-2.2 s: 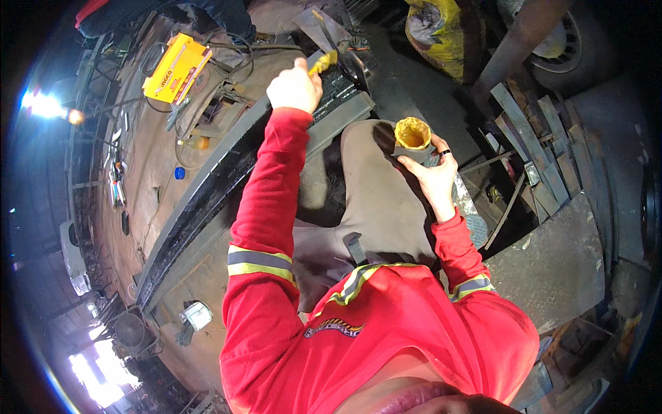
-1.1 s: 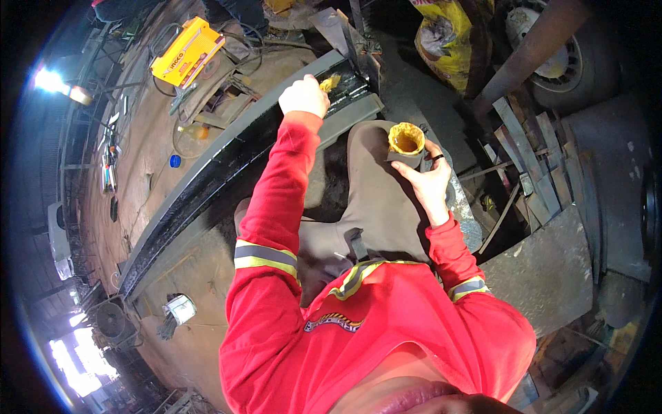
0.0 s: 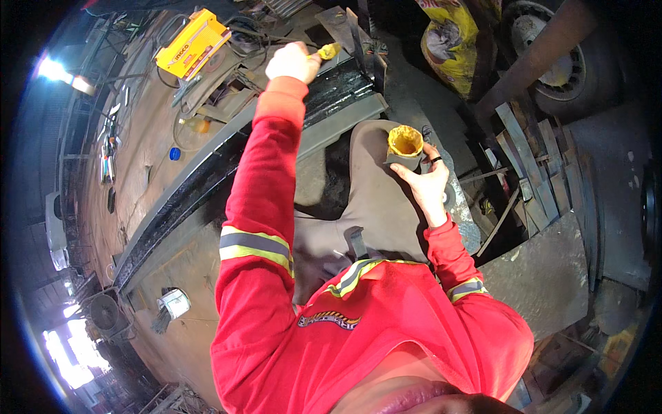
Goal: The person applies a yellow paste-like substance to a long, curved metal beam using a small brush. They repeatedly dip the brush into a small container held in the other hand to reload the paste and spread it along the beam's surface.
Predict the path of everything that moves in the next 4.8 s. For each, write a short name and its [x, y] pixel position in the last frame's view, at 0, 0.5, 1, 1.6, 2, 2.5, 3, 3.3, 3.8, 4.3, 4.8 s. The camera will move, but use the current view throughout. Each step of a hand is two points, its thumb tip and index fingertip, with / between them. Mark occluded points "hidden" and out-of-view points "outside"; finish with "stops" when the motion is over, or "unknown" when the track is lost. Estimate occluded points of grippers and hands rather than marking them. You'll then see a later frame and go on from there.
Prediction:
small paintbrush coated in yellow paste: [326, 52] [341, 73] [316, 64] [296, 83] [279, 100] [261, 109] [248, 126] [236, 130] [234, 127] [232, 152] [193, 151]
small gray cup of yellow paste: [404, 146] [402, 145] [400, 147] [394, 149] [388, 148] [356, 151] [357, 151] [358, 151] [357, 151] [361, 151] [341, 156]
left hand: [320, 56]/[303, 58] [333, 84]/[323, 77] [301, 61]/[289, 62] [290, 86]/[282, 80] [271, 103]/[261, 99] [252, 116]/[251, 107] [240, 131]/[234, 124] [226, 132]/[217, 140] [230, 135]/[219, 136] [224, 159]/[221, 156] [181, 170]/[174, 173]
right hand: [393, 167]/[415, 144] [391, 166]/[414, 141] [389, 169]/[411, 143] [383, 170]/[403, 145] [379, 170]/[398, 145] [351, 175]/[365, 145] [353, 175]/[367, 146] [354, 174]/[368, 145] [352, 173]/[365, 145] [357, 176]/[370, 148] [340, 174]/[346, 135]

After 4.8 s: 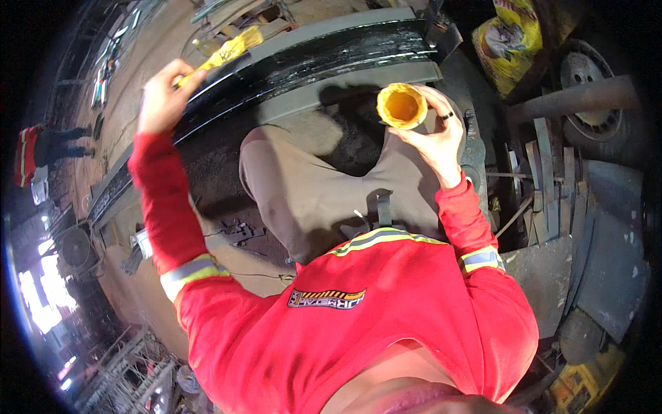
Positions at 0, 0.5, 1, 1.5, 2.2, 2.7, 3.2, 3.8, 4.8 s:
small paintbrush coated in yellow paste: [222, 55] [354, 83] [326, 89] [268, 37] [284, 45] [301, 34] [293, 39] [265, 36] [233, 68]
small gray cup of yellow paste: [402, 109] [383, 97] [374, 92] [369, 91] [384, 87] stops
left hand: [201, 74]/[191, 77] [349, 110]/[339, 103] [285, 94]/[276, 99] [228, 69]/[238, 78] [281, 54]/[269, 52] [282, 38]/[277, 39] [280, 46]/[269, 54] [238, 50]/[236, 59] [228, 79]/[222, 78]
right hand: [394, 127]/[415, 90] [372, 119]/[387, 76] [371, 115]/[391, 78] [367, 115]/[389, 81] [379, 110]/[403, 84] stops

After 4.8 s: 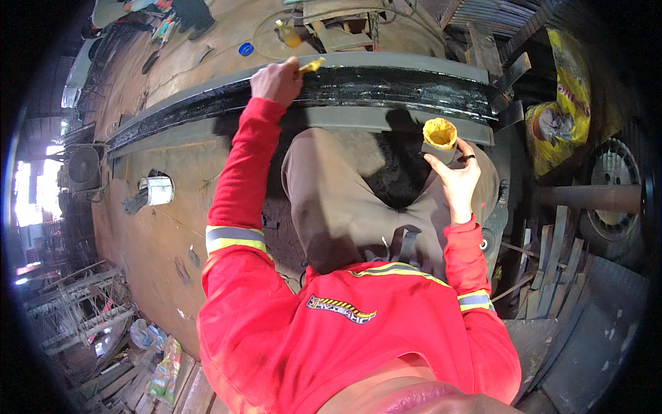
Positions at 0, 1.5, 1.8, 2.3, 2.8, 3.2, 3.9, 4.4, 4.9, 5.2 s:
small paintbrush coated in yellow paste: [309, 66] [329, 80] [362, 66] [421, 73] outside hidden hidden outside outside [218, 24]
small gray cup of yellow paste: [439, 139] [438, 138] [435, 137] [452, 140] outside hidden hidden outside [327, 4] [376, 23]
left hand: [301, 75]/[296, 71] [322, 92]/[312, 91] [355, 81]/[341, 80] [412, 70]/[398, 62] [208, 3]/outside unknown
right hand: [427, 157]/[452, 138] [428, 157]/[452, 139] [426, 157]/[451, 138] [436, 159]/[461, 141] [435, 27]/outside unknown

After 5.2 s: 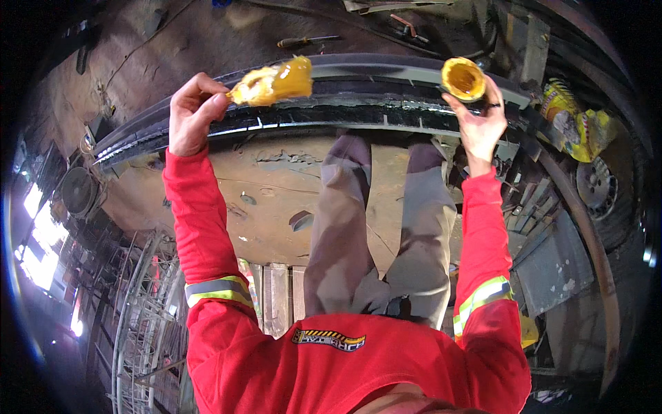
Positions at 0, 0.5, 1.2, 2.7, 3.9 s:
small paintbrush coated in yellow paste: [261, 87] [278, 85] [312, 90] [249, 96] [344, 89]
small gray cup of yellow paste: [464, 82] [452, 75] [436, 62] [403, 58] [440, 77]
left hand: [220, 98]/[221, 95] [261, 80]/[244, 80] [308, 82]/[297, 72] [238, 90]/[240, 83] [330, 80]/[327, 70]
right hand: [446, 95]/[476, 74] [433, 89]/[463, 64] [415, 79]/[444, 48] [385, 77]/[408, 41] [420, 93]/[449, 60]

